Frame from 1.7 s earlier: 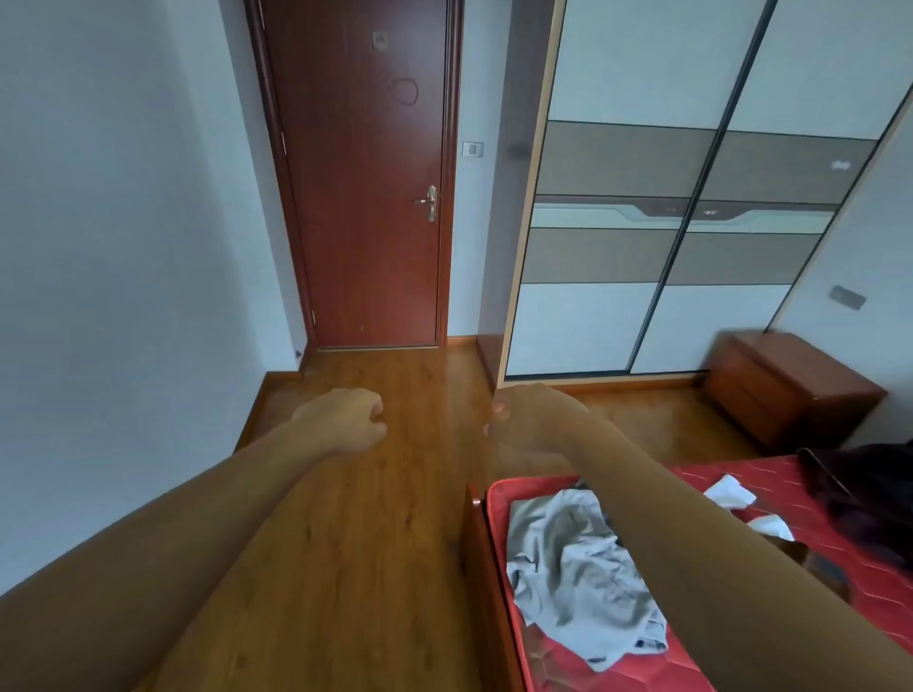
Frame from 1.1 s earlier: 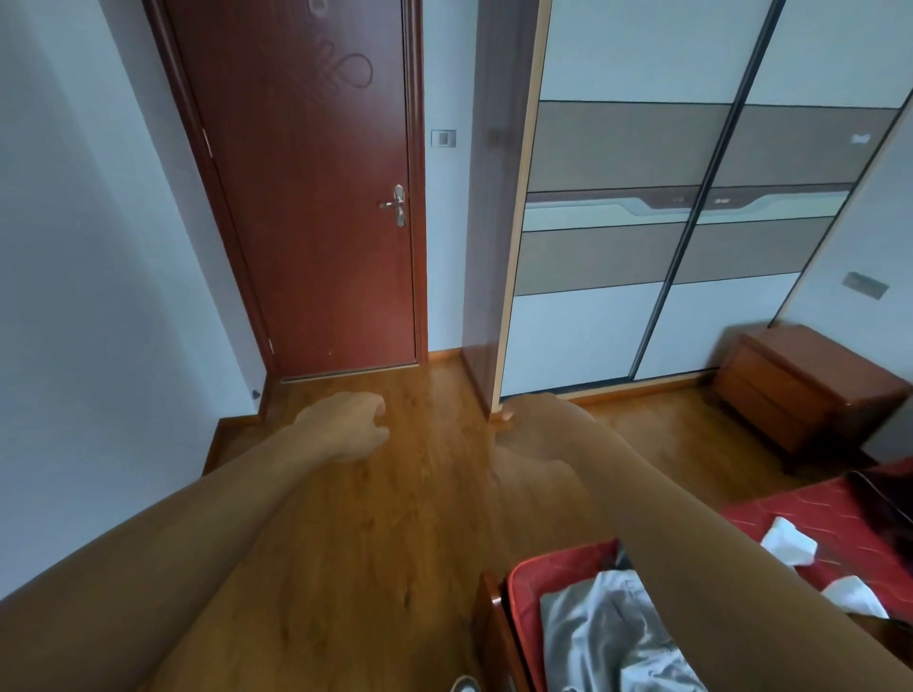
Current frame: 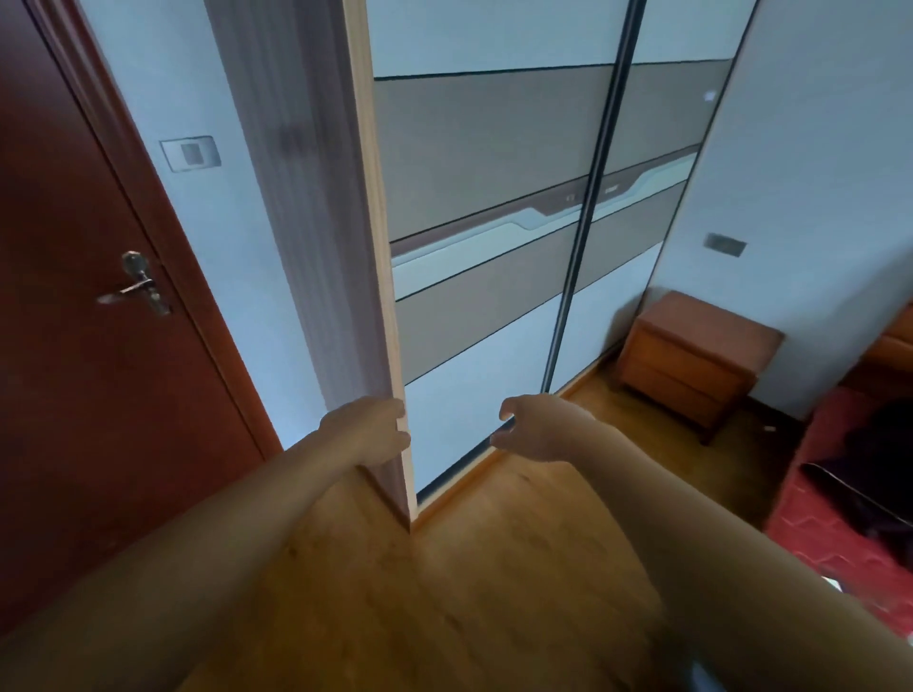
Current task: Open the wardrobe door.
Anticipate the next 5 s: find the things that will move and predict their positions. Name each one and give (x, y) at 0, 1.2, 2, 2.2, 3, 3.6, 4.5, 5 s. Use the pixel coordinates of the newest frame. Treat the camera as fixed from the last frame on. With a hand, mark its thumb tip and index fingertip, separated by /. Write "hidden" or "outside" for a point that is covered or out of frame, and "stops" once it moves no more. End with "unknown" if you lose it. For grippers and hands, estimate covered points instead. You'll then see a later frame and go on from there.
white and taupe sliding wardrobe door: (492, 150) (492, 150) (492, 150) (492, 150) (506, 137) (493, 146) (542, 134) (576, 127)
left hand: (403, 433)/(401, 410) (551, 260)/(543, 255) (500, 237)/(486, 232) (499, 216)/(481, 213) (443, 181)/(418, 180) (406, 189)/(399, 200) (470, 160)/(453, 164) (518, 152)/(499, 156)
right hand: (494, 436)/(498, 414) (619, 252)/(618, 250) (543, 222)/(533, 221) (541, 199)/(532, 200) (477, 121)/(450, 99) (465, 110)/(441, 87) (528, 118)/(512, 80) (571, 115)/(563, 73)

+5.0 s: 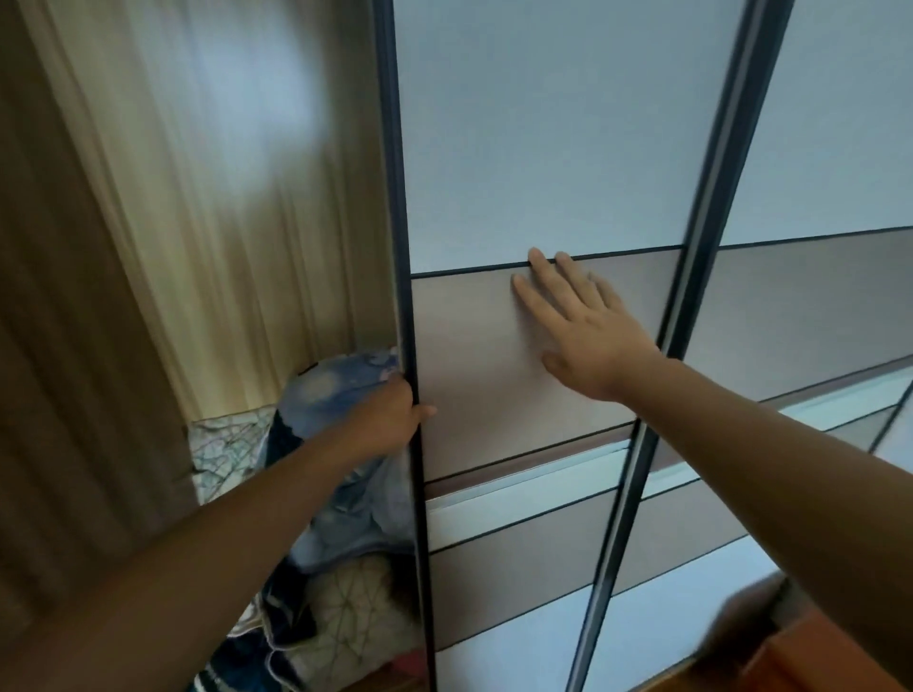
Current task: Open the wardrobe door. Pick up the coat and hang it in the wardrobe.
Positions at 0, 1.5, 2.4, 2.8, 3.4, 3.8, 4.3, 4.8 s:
white and taupe sliding wardrobe door: (571, 364) (631, 340) stops
left hand: (430, 401)/(405, 395) (612, 369)/(566, 353) (702, 605)/(694, 593) outside unknown
right hand: (546, 348)/(524, 272) (736, 453)/(754, 459) outside unknown

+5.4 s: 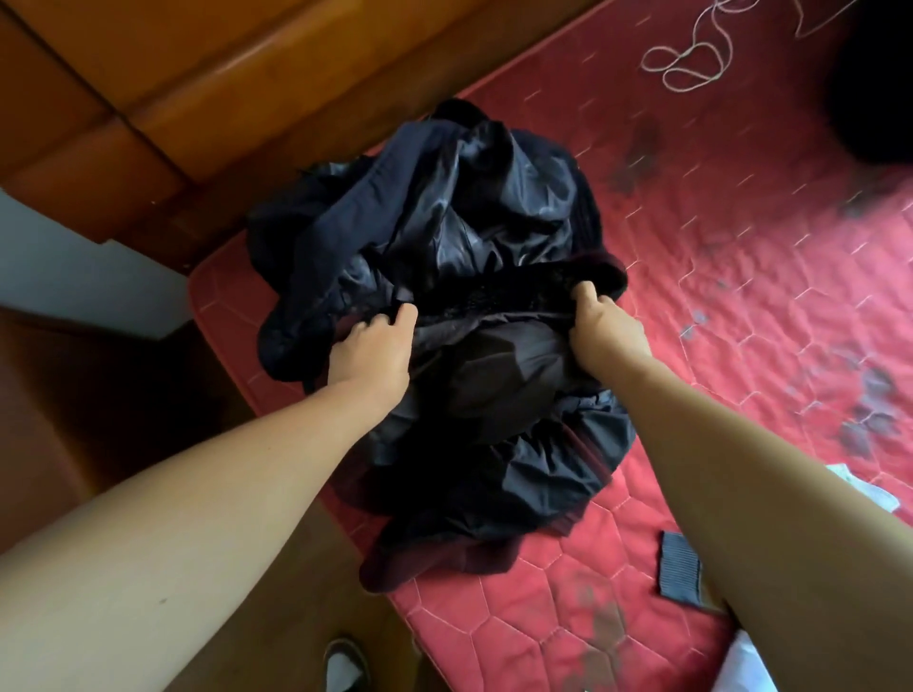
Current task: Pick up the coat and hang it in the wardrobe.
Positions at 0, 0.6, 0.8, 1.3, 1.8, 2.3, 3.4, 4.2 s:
maroon coat with black lining: (485, 414) (502, 551) outside hidden hidden hidden hidden hidden
left hand: (386, 363)/(403, 319) (158, 458)/(189, 432) unknown
right hand: (583, 328)/(582, 299) (617, 485)/(670, 344) unknown

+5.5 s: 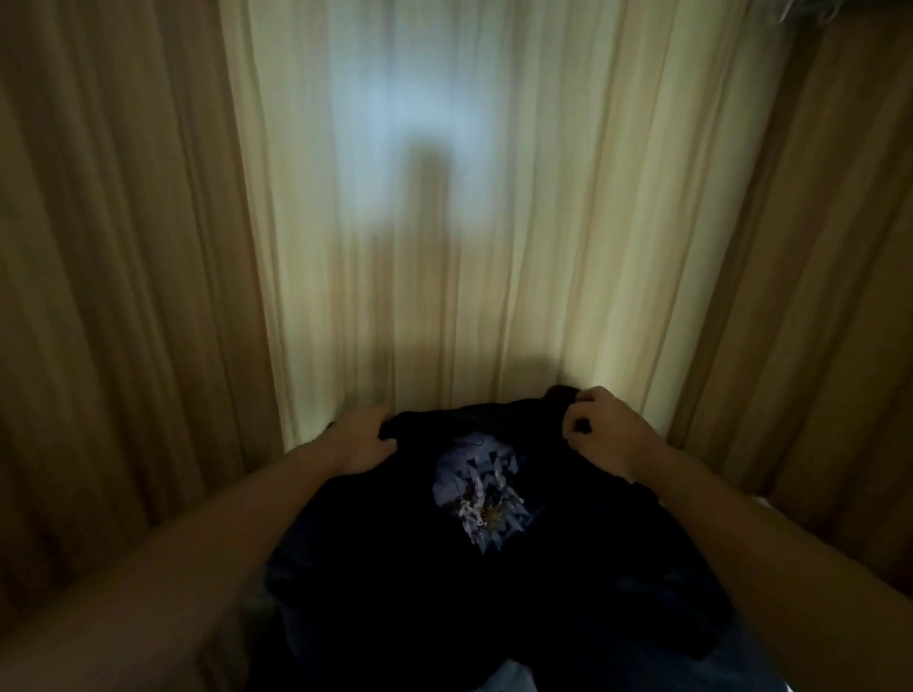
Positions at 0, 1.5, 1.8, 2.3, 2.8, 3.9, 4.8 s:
maroon coat with black lining: (485, 556) hidden hidden (489, 443) (496, 544) (550, 524) (517, 559)
blue wire hanger: hidden outside outside (456, 128) (424, 384) (483, 432) (515, 417)
left hand: (398, 444)/(393, 433) outside outside (459, 18)/(446, 57) (427, 321)/(426, 339) (489, 375)/(488, 399) (392, 435)/(381, 425)
right hand: (571, 438)/(569, 450) outside outside outside/(637, 41) (587, 422)/(607, 383) (598, 304)/(601, 299) (521, 395)/(530, 393)

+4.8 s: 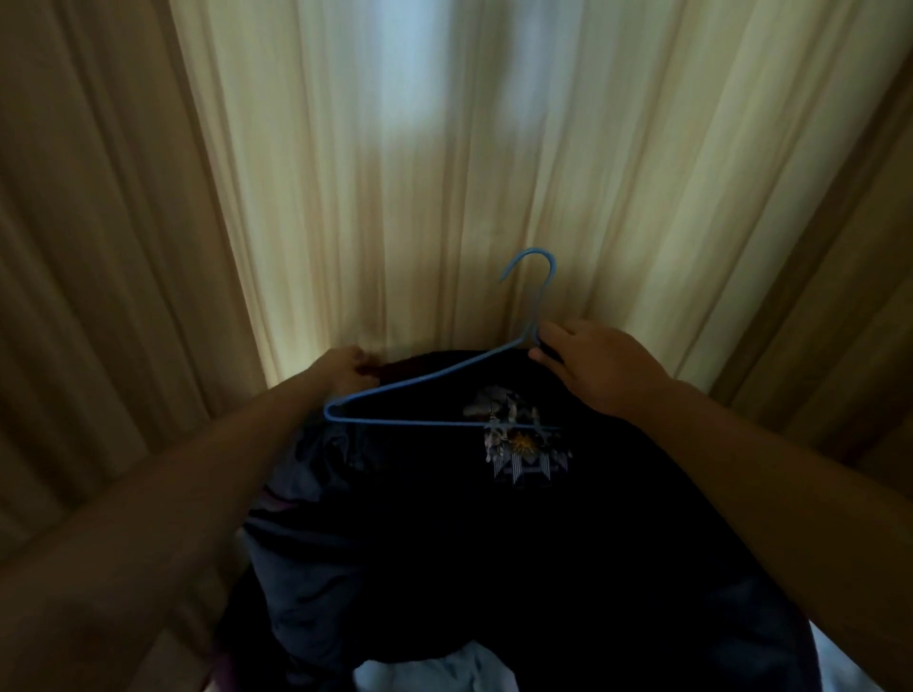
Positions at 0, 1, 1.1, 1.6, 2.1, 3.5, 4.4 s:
maroon coat with black lining: (506, 542) (482, 533) (484, 550) (492, 552) (397, 390) outside outside
blue wire hanger: (521, 378) (502, 309) (507, 330) (556, 317) outside hidden hidden
left hand: (377, 381)/(367, 367) (433, 332)/(430, 288) (455, 357)/(446, 304) (479, 319)/(449, 274) outside unknown
right hand: (531, 350)/(545, 347) (536, 272)/(529, 255) (534, 295)/(530, 279) (560, 284)/(582, 281) (573, 76)/(618, 85) outside outside

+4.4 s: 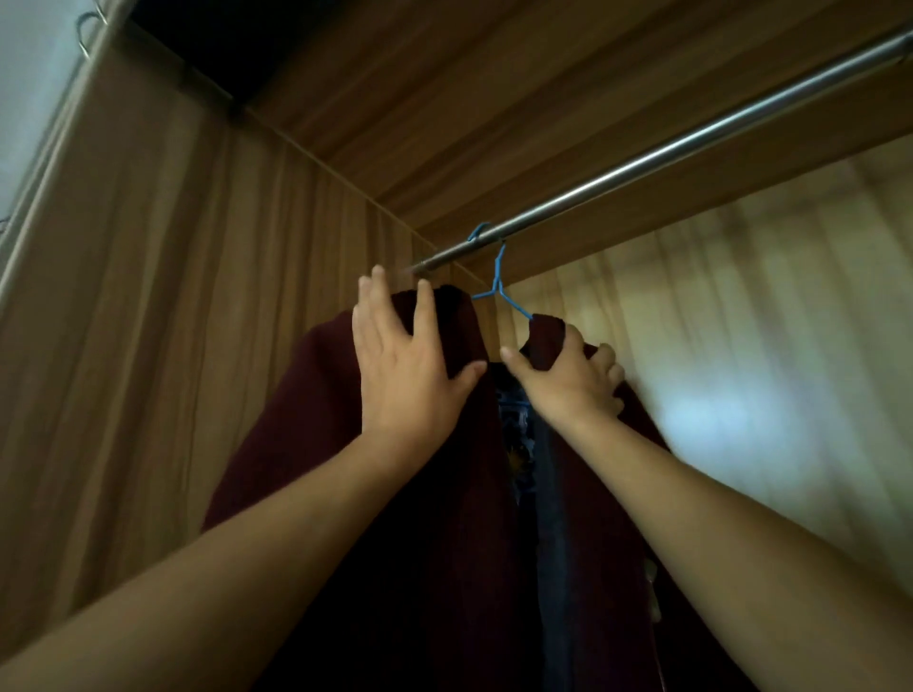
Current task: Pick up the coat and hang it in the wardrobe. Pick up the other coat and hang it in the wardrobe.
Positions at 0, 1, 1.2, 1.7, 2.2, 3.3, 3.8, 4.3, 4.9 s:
maroon coat with black lining: (478, 542) (450, 541) (459, 548) (455, 546) (476, 577) (486, 673) outside outside hidden
left hand: (478, 362)/(424, 278) (476, 415)/(474, 361) (460, 423)/(438, 382) (461, 396)/(427, 344) (471, 454)/(441, 390) outside outside unknown
right hand: (510, 352)/(562, 331) (495, 397)/(516, 349) (546, 425)/(568, 371) (542, 375)/(539, 351) (528, 440)/(534, 396) outside outside unknown

